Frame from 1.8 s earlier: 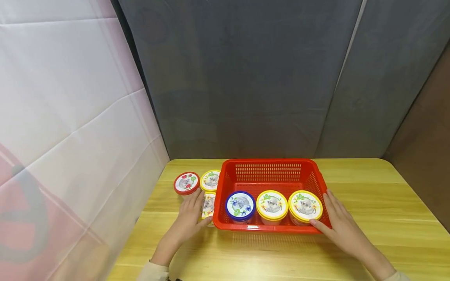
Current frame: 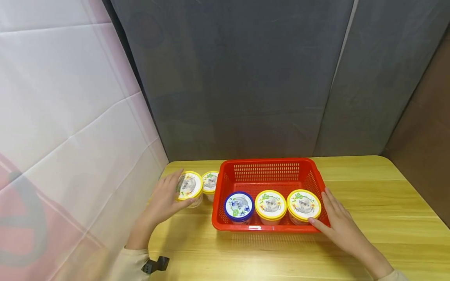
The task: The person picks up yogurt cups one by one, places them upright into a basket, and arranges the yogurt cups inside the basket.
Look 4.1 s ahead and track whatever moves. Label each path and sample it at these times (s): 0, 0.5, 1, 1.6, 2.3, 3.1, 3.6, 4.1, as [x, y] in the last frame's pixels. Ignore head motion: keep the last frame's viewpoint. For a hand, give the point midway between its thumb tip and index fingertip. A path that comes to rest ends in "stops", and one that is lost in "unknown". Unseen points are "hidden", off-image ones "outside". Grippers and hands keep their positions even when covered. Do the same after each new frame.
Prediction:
yogurt cup with yellow lid: [190, 189] [203, 176] [221, 167] [238, 167] [242, 174] [242, 180] stops
left hand: [180, 184] [194, 171] [212, 162] [229, 162] [235, 170] [236, 173] stops

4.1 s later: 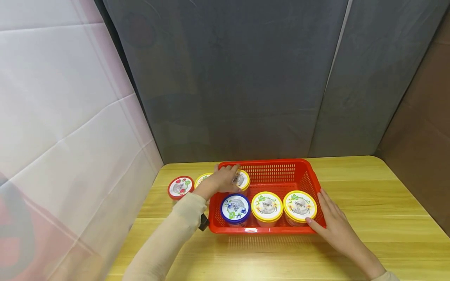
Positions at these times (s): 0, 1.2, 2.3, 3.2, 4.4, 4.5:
yogurt cup with red lid: [181, 189] [181, 189] [185, 190] [179, 178] [202, 160] [204, 158]
left hand: [231, 178] [184, 173] [176, 184] [170, 172] [192, 156] [194, 155]

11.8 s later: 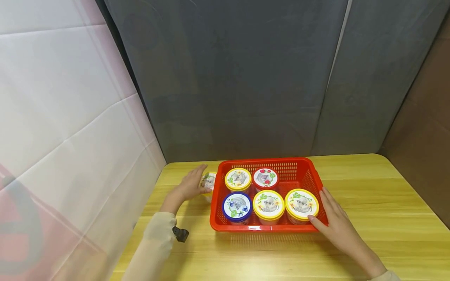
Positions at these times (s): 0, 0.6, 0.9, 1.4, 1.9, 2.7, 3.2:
yogurt cup with yellow lid: [209, 186] [210, 185] [210, 185] [204, 189] [198, 178] [208, 163] [233, 157]
left hand: [200, 177] [205, 179] [206, 179] [199, 181] [192, 171] [201, 157] [224, 151]

